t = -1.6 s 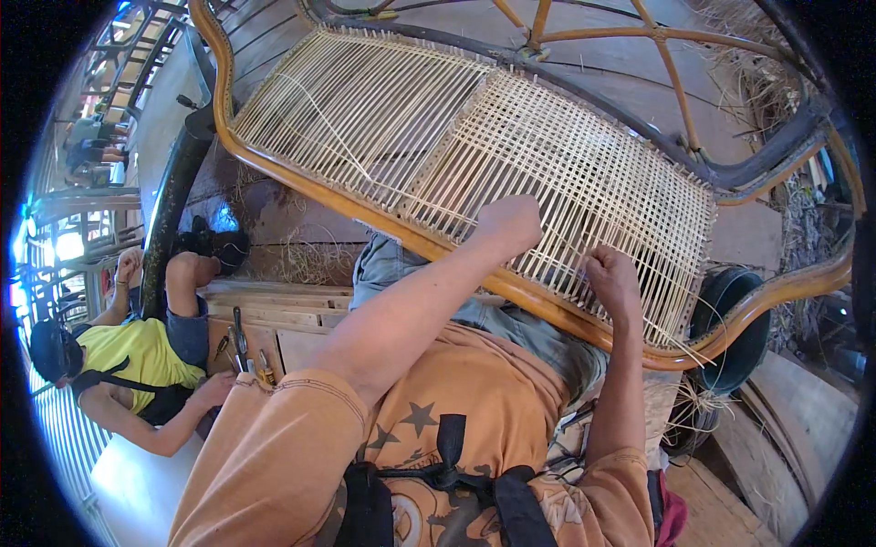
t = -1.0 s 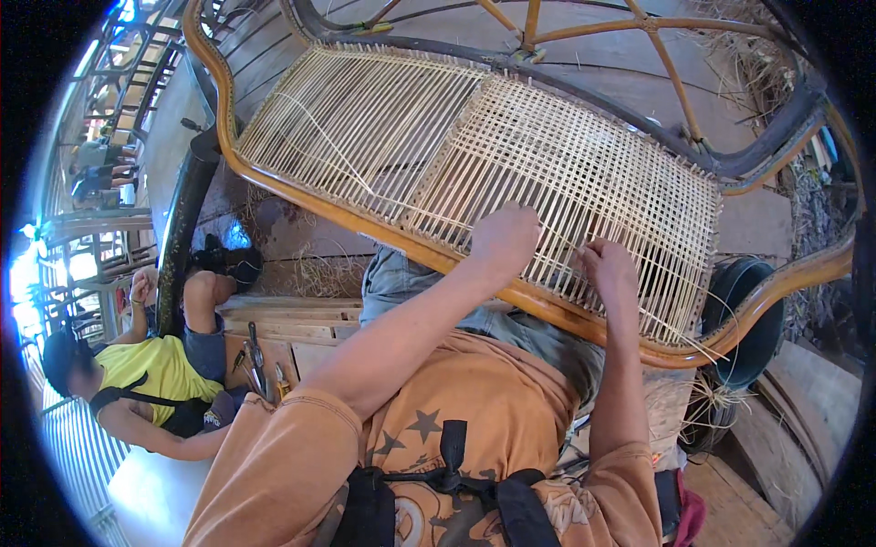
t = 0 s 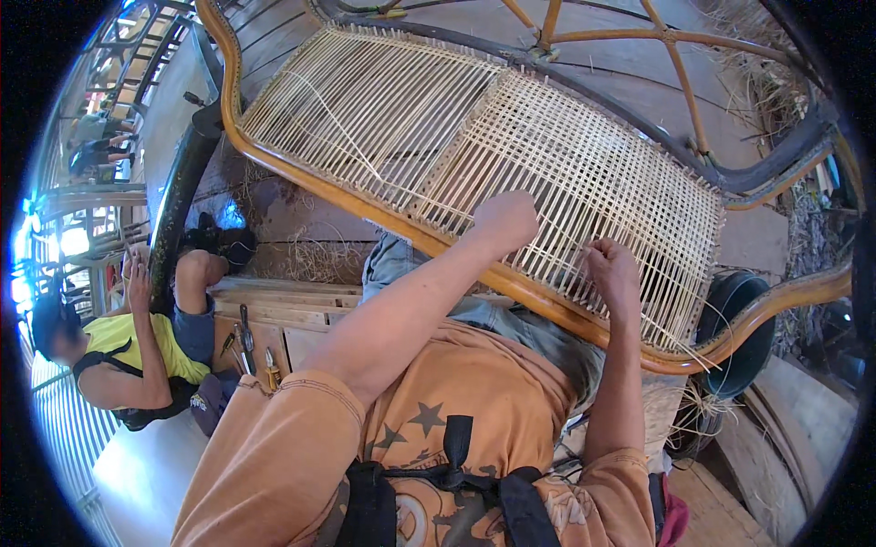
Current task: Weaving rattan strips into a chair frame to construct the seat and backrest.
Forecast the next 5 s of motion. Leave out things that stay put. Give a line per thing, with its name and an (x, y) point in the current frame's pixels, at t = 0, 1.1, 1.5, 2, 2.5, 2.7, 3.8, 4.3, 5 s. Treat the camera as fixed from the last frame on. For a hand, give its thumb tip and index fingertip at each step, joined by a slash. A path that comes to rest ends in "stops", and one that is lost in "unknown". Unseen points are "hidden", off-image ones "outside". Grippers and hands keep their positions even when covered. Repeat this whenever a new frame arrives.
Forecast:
long thin rattan weaving strip: (583, 248) (588, 206) (528, 166) (567, 208) (556, 216) (559, 218) (553, 215) stops
left hand: (526, 218)/(523, 224) (471, 154)/(472, 153) (418, 121)/(417, 123) (532, 205)/(528, 203) (530, 216)/(517, 218) (525, 214)/(512, 220) (516, 206)/(511, 209) (508, 204)/(503, 203) (502, 197)/(495, 199)
right hand: (588, 250)/(589, 256) (611, 232)/(608, 210) (538, 161)/(537, 164) (565, 207)/(565, 214) (561, 217)/(562, 224) (565, 220)/(565, 228) (554, 218)/(555, 223) (555, 215)/(560, 230) (550, 211)/(554, 224)

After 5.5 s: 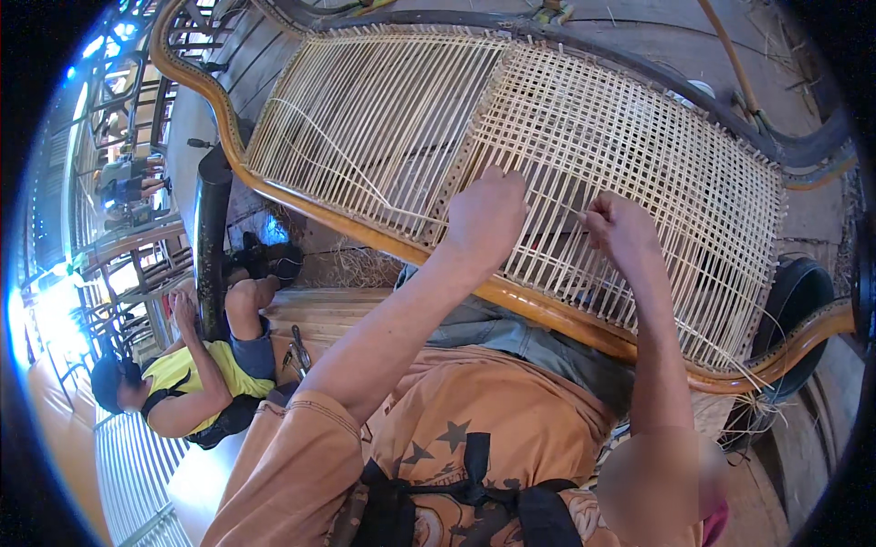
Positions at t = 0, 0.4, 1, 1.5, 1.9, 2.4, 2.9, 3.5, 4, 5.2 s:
long thin rattan weaving strip: (583, 216) (580, 214) (580, 210) (583, 206) (580, 197) (580, 171) (530, 161) (551, 176) stops
left hand: (520, 202)/(512, 199) (517, 204)/(518, 196) (521, 194)/(518, 199) (509, 188)/(507, 193) (514, 183)/(517, 179) (450, 144)/(452, 143) (441, 142)/(443, 134) (509, 185)/(497, 140) (514, 179)/(521, 169) (504, 182)/(509, 169)
right hand: (579, 211)/(591, 221) (582, 213)/(591, 216) (582, 201)/(595, 208) (582, 203)/(592, 218) (576, 192)/(588, 195) (587, 191)/(585, 171) (506, 149)/(522, 161) (552, 174)/(564, 182) (554, 178)/(562, 186) (548, 179)/(554, 180)

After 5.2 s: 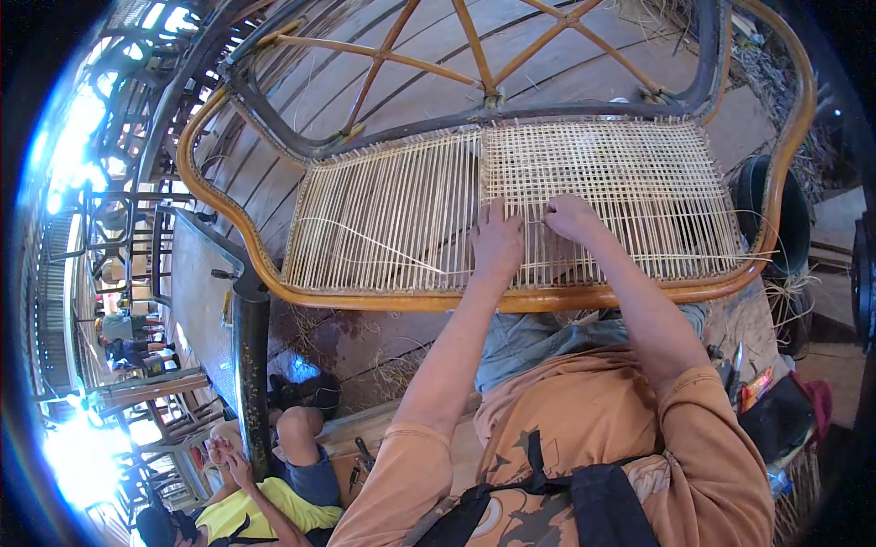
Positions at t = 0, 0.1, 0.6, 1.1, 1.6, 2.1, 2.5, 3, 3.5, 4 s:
long thin rattan weaving strip: (545, 222) (541, 222) (538, 223) (538, 222) (537, 224) (531, 224) (530, 225) (526, 228) (524, 229) (521, 233)
left hand: (516, 234)/(516, 223) (514, 230)/(514, 221) (509, 232)/(501, 217) (503, 234)/(498, 214) (505, 229)/(506, 220) (495, 237)/(491, 233) (498, 238)/(494, 237) (486, 235)/(478, 237) (479, 241)/(468, 242) (482, 241)/(473, 241)
right hand: (545, 219)/(549, 220) (542, 220)/(547, 220) (541, 219)/(546, 219) (540, 220)/(543, 220) (534, 221)/(541, 221) (530, 223)/(539, 224) (532, 223)/(537, 221) (529, 226)/(535, 226) (525, 225)/(531, 224) (520, 227)/(527, 224)

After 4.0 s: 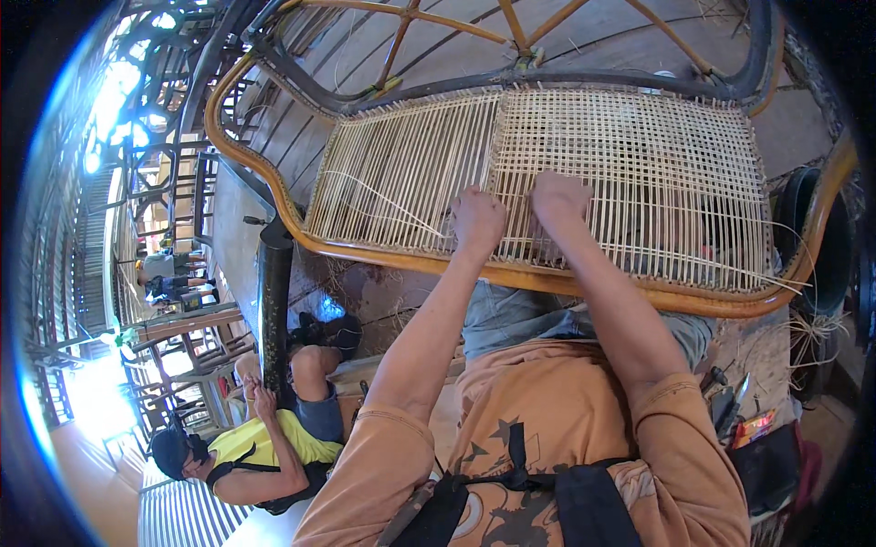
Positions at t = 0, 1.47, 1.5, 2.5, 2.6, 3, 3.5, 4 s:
long thin rattan weaving strip: (537, 202) (574, 189) (576, 190) (658, 207) (668, 206) (679, 211) (683, 210) (636, 205)
left hand: (494, 206)/(486, 205) (500, 191)/(497, 190) (499, 192)/(497, 192) (447, 177)/(457, 172) (446, 177)/(457, 171) (439, 173)/(452, 177) (440, 176)/(453, 180) (449, 189)/(452, 191)

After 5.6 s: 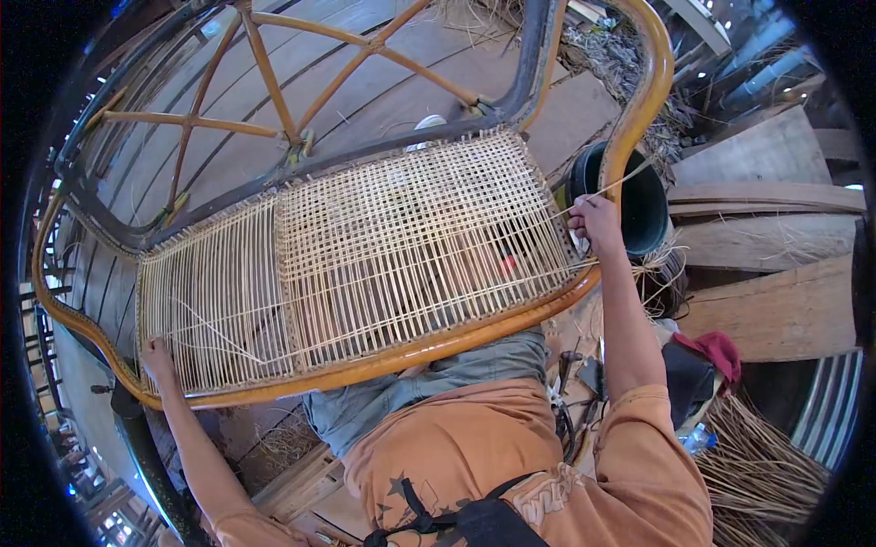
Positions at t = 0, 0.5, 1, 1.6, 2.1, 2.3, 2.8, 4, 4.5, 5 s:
long thin rattan weaving strip: (404, 267) (393, 276) (411, 266) (411, 266) (411, 266) (411, 266) (419, 271) (419, 265) (422, 252) (425, 238)
dark-handled metal scissors: (563, 417) (563, 417) (563, 417) (563, 417) (563, 417) (563, 417) (563, 417) (560, 415) (597, 424) (634, 368)
left hand: (158, 331)/(163, 332) (154, 338)/(157, 340) (125, 300)/(130, 301) (377, 220)/(374, 210) (476, 192)/(469, 187) (472, 207)/(467, 204) (494, 331)/(494, 307) (482, 320)/(487, 306) (568, 216)/(564, 202) (593, 164)/(588, 163)
right hand: (583, 200)/(579, 203) (670, 241)/(667, 237) (583, 384)/(583, 383) (591, 419)/(593, 420) (579, 433)/(593, 427) (595, 399)/(600, 395) (579, 201)/(573, 200) (558, 420)/(567, 411) (579, 429)/(574, 427) (604, 375)/(592, 357)

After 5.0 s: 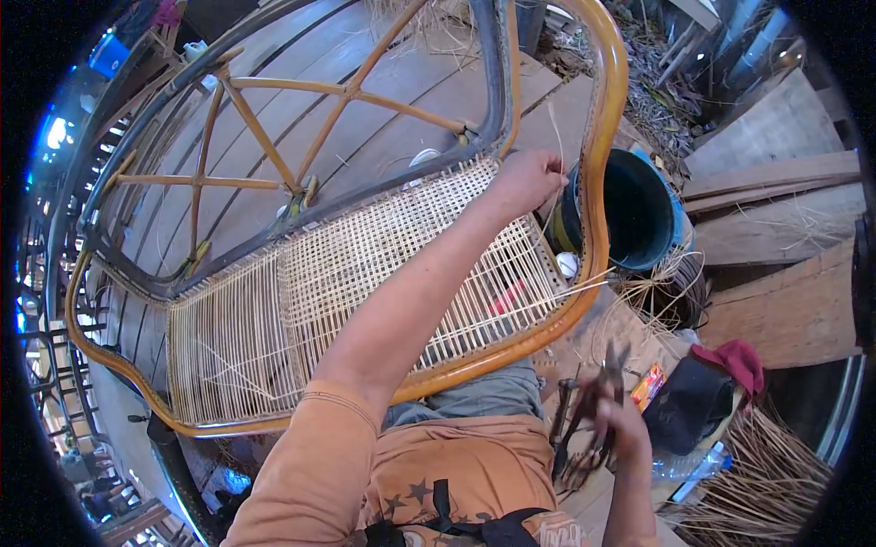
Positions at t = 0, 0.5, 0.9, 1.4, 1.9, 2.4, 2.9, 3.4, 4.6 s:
long thin rattan weaving strip: (408, 282) (403, 303) (396, 313) stops
dark-handled metal scissors: (600, 408) (575, 261) (584, 351) (559, 426) (538, 413) (499, 421) (564, 447) (561, 434) (561, 434)
short rattan offcut: hidden (586, 167) (551, 290) (503, 359) (443, 407) (462, 396) hidden hidden hidden
left hand: (564, 184)/(561, 183) (578, 198)/(576, 195) (539, 290)/(534, 293) (489, 379)/(487, 381) (454, 404)/(455, 405) (458, 404)/(458, 403) (366, 439)/(361, 434) (395, 375)/(395, 362) (462, 235)/(459, 223)
right hand: (592, 406)/(585, 385) (563, 265)/(594, 267) (569, 351)/(584, 343) (551, 401)/(557, 391) (516, 412)/(530, 397) (492, 429)/(513, 396) (559, 428)/(576, 412) (607, 284)/(599, 279) (605, 283)/(599, 278)

